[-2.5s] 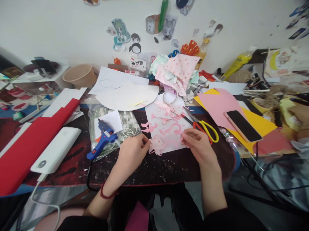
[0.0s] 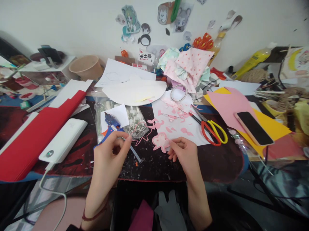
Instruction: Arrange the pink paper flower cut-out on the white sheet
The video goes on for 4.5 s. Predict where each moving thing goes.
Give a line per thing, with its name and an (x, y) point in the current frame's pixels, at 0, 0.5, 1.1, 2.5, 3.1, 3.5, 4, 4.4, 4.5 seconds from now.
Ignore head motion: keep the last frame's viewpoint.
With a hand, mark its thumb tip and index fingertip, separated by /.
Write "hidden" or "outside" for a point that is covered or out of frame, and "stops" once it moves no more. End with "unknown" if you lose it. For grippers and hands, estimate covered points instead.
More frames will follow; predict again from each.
thin pink paper flower outline: (141, 134) (141, 136) (141, 136) (147, 136) (146, 136) (146, 138) (140, 137) stops
left hand: (130, 138)/(129, 140) (132, 140)/(130, 142) (133, 140)/(131, 142) (137, 139)/(135, 142) (135, 139)/(134, 141) (135, 141)/(133, 143) (126, 144)/(125, 145) stops
right hand: (168, 140)/(171, 144) (169, 140)/(171, 145) (168, 140)/(169, 143) (169, 139)/(170, 143) (179, 138)/(180, 141) (153, 145)/(155, 144) (167, 141)/(170, 142) (171, 139)/(173, 142) (173, 139)/(174, 142)

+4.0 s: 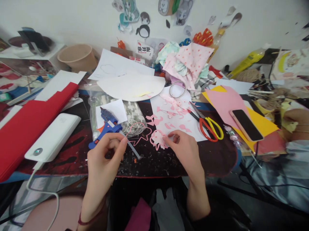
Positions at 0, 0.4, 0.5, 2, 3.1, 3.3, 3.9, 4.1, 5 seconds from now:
thin pink paper flower outline: (140, 133) (137, 133) (139, 132) (145, 136) (160, 140) (160, 140) (160, 139) (160, 139) (133, 131)
left hand: (125, 140)/(124, 141) (125, 140)/(124, 141) (126, 140)/(125, 141) (134, 140)/(133, 142) (151, 135)/(148, 138) (151, 134)/(149, 139) (150, 135)/(148, 140) (150, 135)/(148, 140) (123, 134)/(118, 137)
right hand: (166, 137)/(169, 139) (171, 136)/(172, 138) (173, 135)/(173, 138) (168, 138)/(169, 142) (196, 136)/(196, 137) (195, 136)/(196, 137) (193, 135)/(194, 137) (194, 135)/(194, 137) (168, 139)/(169, 143)

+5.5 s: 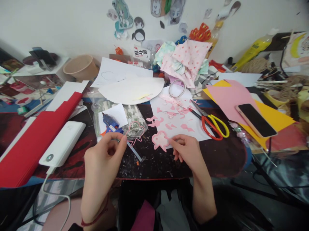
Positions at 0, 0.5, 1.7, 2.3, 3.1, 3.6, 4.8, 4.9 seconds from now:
pale pink dotted flower cut-out: (160, 141) (160, 140) (161, 140) (162, 139) (162, 139) (162, 140) (167, 140) (168, 140)
thin pink paper flower outline: (136, 133) (138, 133) (161, 141) (162, 139) (161, 140) (162, 140) hidden hidden
left hand: (126, 138)/(122, 141) (129, 137)/(126, 140) (151, 137)/(148, 141) (151, 136)/(148, 141) (152, 136)/(148, 139) (153, 135)/(148, 138) (163, 136)/(157, 129) (164, 137)/(159, 131)
right hand: (169, 139)/(171, 143) (169, 139)/(170, 143) (177, 139)/(174, 135) (169, 142)/(171, 136) (172, 140)/(171, 135) (172, 141)/(169, 138) (174, 143)/(173, 136) (177, 143)/(173, 134)

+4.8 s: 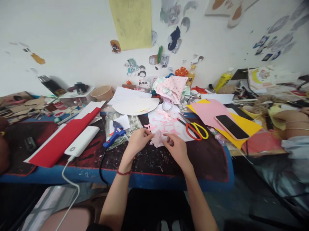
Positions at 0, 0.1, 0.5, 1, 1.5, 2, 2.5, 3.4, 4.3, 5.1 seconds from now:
pale pink dotted flower cut-out: (158, 139) (158, 137) (141, 119) (133, 119) (136, 117) (141, 117) (145, 118) (144, 116) (146, 120) (146, 120)
thin pink paper flower outline: hidden hidden hidden (133, 119) (135, 118) (140, 118) (144, 118) (143, 114) (145, 120) (146, 121)
left hand: (154, 135)/(151, 131) (154, 133)/(151, 132) (134, 115)/(133, 121) (112, 134)/(112, 135) (125, 125)/(126, 125) (133, 117)/(133, 118) (136, 117)/(137, 119) (150, 119)/(148, 124) (138, 118)/(137, 120) (139, 119)/(139, 120)
right hand: (163, 140)/(162, 136) (163, 137)/(162, 134) (144, 117)/(146, 121) (137, 117)/(138, 121) (139, 116)/(139, 120) (145, 117)/(146, 121) (151, 115)/(149, 123) (150, 116)/(150, 124) stops

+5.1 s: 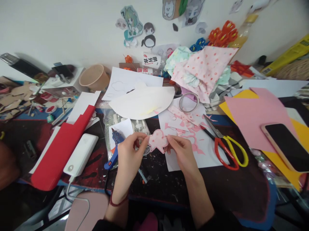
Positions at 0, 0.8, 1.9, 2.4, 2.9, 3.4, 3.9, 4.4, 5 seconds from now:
pale pink dotted flower cut-out: (158, 141) (158, 141) (156, 140) (155, 141) (156, 141) (165, 152) (175, 159) (170, 152) (172, 153)
thin pink paper flower outline: (157, 141) (157, 142) (156, 142) (155, 142) (156, 142) (165, 153) (174, 160) (171, 153) (172, 154)
left hand: (147, 138)/(147, 139) (149, 137)/(149, 139) (147, 137)/(146, 139) (146, 136)/(146, 139) (147, 136)/(146, 139) (156, 148)/(155, 150) (166, 156)/(168, 157) (163, 149)/(164, 151) (163, 151)/(164, 152)
right hand: (167, 136)/(165, 148) (167, 137)/(164, 147) (165, 139)/(162, 138) (164, 141)/(161, 138) (163, 142)/(161, 140) (174, 153)/(173, 150) (187, 171)/(186, 158) (183, 161)/(181, 153) (179, 166)/(178, 156)

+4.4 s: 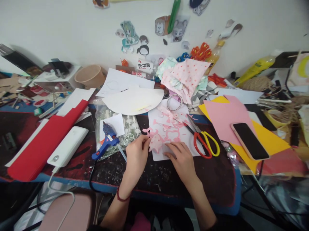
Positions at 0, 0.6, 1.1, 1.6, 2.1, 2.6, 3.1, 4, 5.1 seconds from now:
left hand: (149, 140)/(151, 142) (149, 140)/(150, 141) (150, 142)/(148, 142) (152, 142)/(152, 141) (152, 146)/(153, 139) (154, 148)/(154, 140) stops
right hand: (166, 151)/(165, 144) (163, 157)/(163, 148) (165, 153)/(164, 148) (170, 146)/(168, 140) (167, 148)/(165, 141) (165, 150)/(163, 142) (165, 152)/(161, 143) (175, 154)/(162, 152) (175, 154)/(164, 151)

